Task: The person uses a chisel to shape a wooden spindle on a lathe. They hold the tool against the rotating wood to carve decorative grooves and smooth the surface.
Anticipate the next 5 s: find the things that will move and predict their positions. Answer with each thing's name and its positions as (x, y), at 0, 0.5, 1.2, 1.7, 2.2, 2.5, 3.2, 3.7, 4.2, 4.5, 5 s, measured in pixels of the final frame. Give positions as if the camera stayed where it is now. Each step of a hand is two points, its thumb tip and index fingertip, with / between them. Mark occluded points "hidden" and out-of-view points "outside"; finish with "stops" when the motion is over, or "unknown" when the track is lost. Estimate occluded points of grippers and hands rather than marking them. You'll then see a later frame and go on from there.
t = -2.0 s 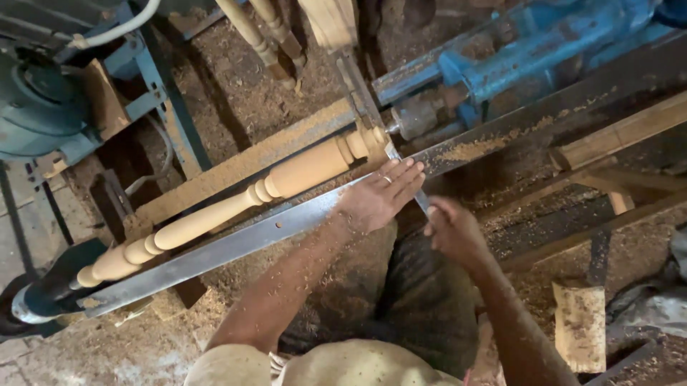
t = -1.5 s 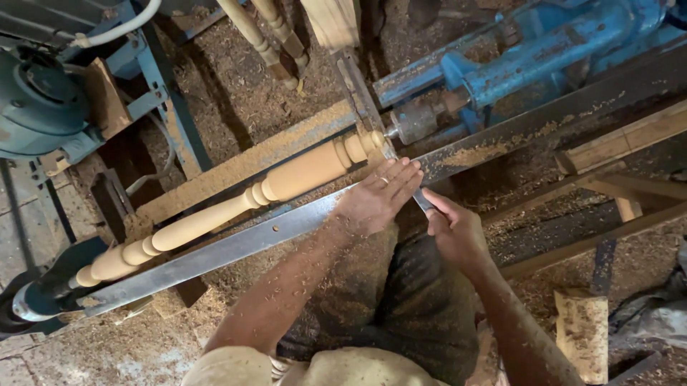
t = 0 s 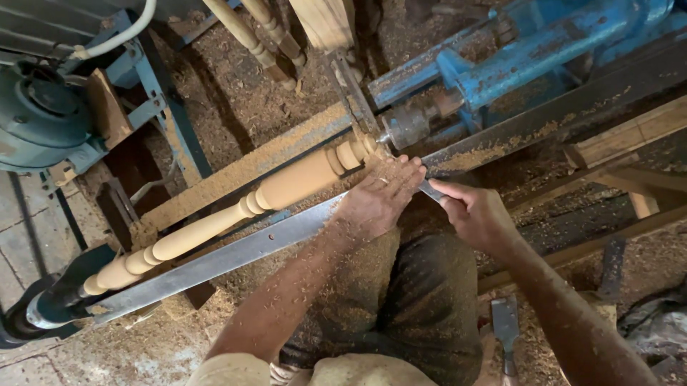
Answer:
flat steel turning chisel: (432, 190) (434, 188) (433, 189) (430, 202) (427, 202) (420, 209) (409, 218) (407, 218) (413, 216) (409, 215) (406, 216)
left hand: (400, 202)/(423, 169) (400, 200)/(424, 166) (401, 202)/(422, 168) (402, 209)/(424, 181) (402, 208)/(420, 179) (401, 211)/(415, 180) (408, 204)/(410, 180) stops
right hand: (449, 202)/(436, 183) (452, 200)/(439, 180) (448, 200)/(435, 179) (434, 215)/(429, 197) (432, 217)/(431, 194) (424, 223)/(422, 200) (404, 226)/(403, 204) (403, 224)/(402, 203) (413, 225)/(410, 203) (406, 225)/(402, 202) (402, 225)/(397, 202)

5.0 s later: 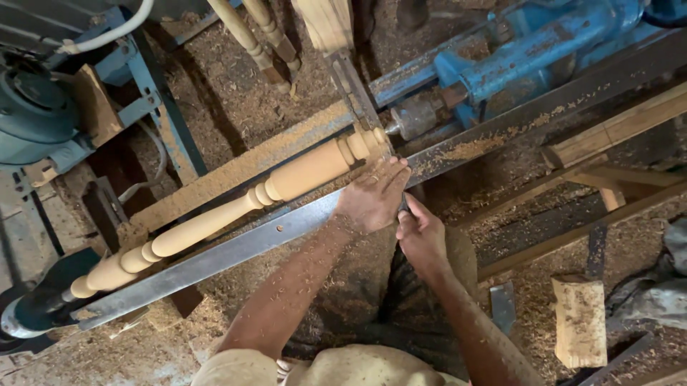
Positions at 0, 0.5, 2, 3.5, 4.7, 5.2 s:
flat steel turning chisel: (404, 203) (403, 201) (406, 200) (422, 183) (430, 179) (421, 188)
left hand: (398, 198)/(405, 167) (400, 190)/(405, 167) (398, 185)/(408, 164) (409, 193)/(418, 161) (408, 192)/(419, 160) (400, 192)/(417, 166)
right hand: (400, 211)/(394, 190) (400, 211)/(398, 190) (402, 210)/(400, 191) (431, 196)/(424, 176) (431, 193)/(429, 169) (426, 197)/(419, 193)

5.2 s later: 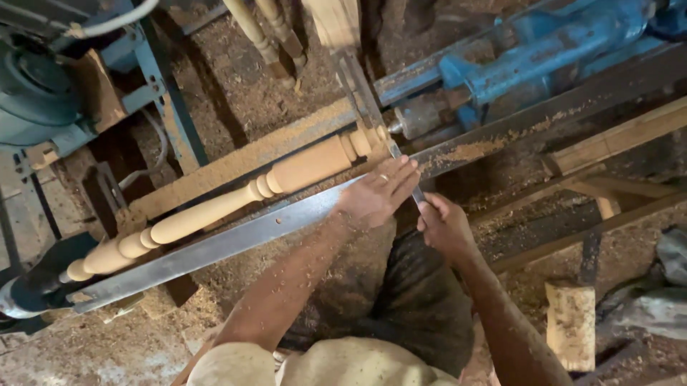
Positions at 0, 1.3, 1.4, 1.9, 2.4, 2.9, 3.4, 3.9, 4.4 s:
flat steel turning chisel: (419, 197) (399, 211) (399, 211) (406, 208) (405, 206) (404, 207) (405, 215) (421, 194) (423, 192)
right hand: (424, 207)/(417, 202) (397, 214)/(390, 210) (396, 214)/(389, 209) (405, 214)/(399, 210) (404, 214)/(398, 210) (404, 213)/(398, 208) (397, 218)/(395, 213) (428, 205)/(424, 183) (429, 202)/(424, 182)

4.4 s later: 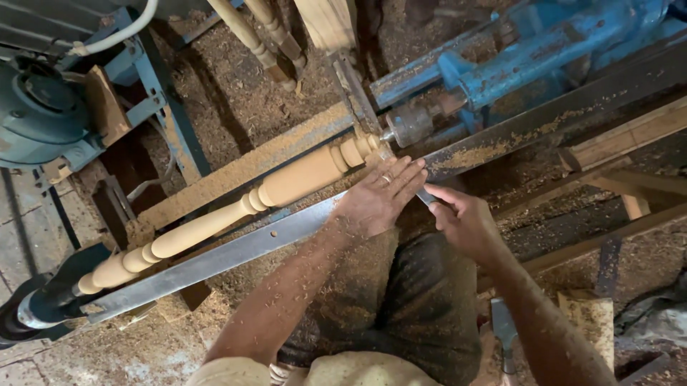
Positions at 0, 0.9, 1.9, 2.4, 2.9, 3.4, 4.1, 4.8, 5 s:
flat steel turning chisel: (426, 196) (405, 219) (413, 212) (424, 197) (423, 198) (423, 194) (424, 199) (412, 208) (413, 209)
left hand: (397, 203)/(424, 170) (390, 210)/(410, 184) (395, 210)/(410, 182) (387, 208)/(411, 173) (388, 208)/(411, 174) (392, 207)/(411, 172) (389, 209)/(411, 175) (394, 208)/(408, 180) (394, 208)/(407, 179)
right hand: (433, 207)/(427, 185) (410, 231)/(411, 205) (423, 227)/(422, 204) (434, 206)/(425, 184) (433, 205)/(424, 182) (436, 203)/(426, 182) (435, 209)/(428, 185) (418, 217)/(409, 211) (418, 215)/(410, 208)

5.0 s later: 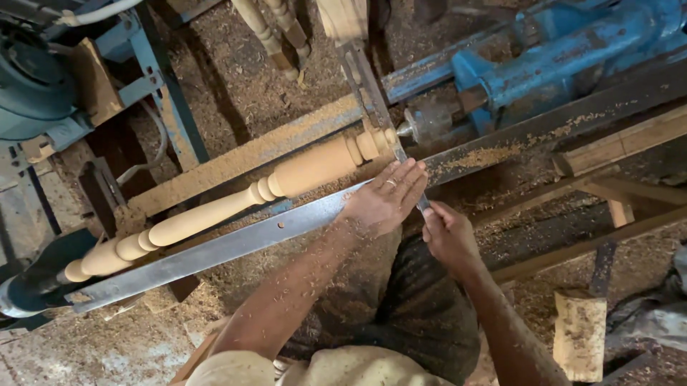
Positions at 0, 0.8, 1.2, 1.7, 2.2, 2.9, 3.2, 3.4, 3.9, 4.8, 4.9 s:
flat steel turning chisel: (423, 204) (414, 210) (405, 212) (404, 214) (407, 214) (409, 210) (409, 208) (414, 214) (426, 200) (429, 196) (430, 194)
right hand: (426, 211)/(417, 204) (416, 218)/(413, 207) (403, 216)/(396, 209) (400, 215)/(393, 210) (406, 216)/(398, 213) (409, 217)/(401, 216) (410, 216)/(402, 214) (409, 220)/(400, 224) (432, 212)/(430, 186) (435, 211)/(431, 187) (437, 209)/(432, 186)

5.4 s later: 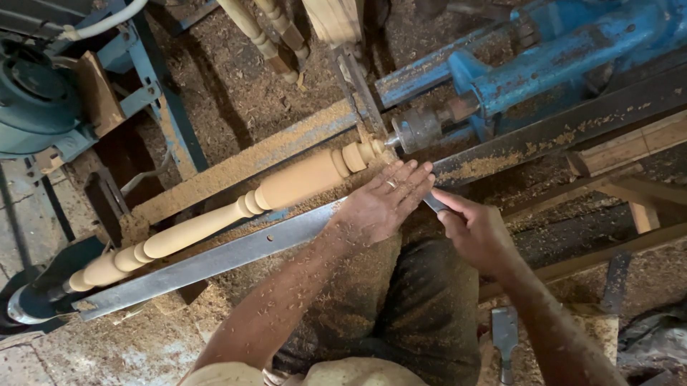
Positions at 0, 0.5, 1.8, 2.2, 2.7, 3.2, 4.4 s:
flat steel turning chisel: (435, 203) (435, 201) (419, 215) (417, 211) (418, 211) (411, 213) (518, 305)
left hand: (403, 207)/(430, 176) (407, 207)/(431, 175) (404, 212)/(421, 190) (401, 210)/(417, 183) (399, 210)/(418, 180) (401, 208)/(414, 180) (392, 270)/(399, 251)
right hand: (444, 214)/(436, 190) (443, 215)/(436, 190) (419, 222)/(410, 220) (417, 218)/(410, 212) (418, 219)/(411, 213) (410, 219)/(402, 216) (505, 321)/(523, 308)

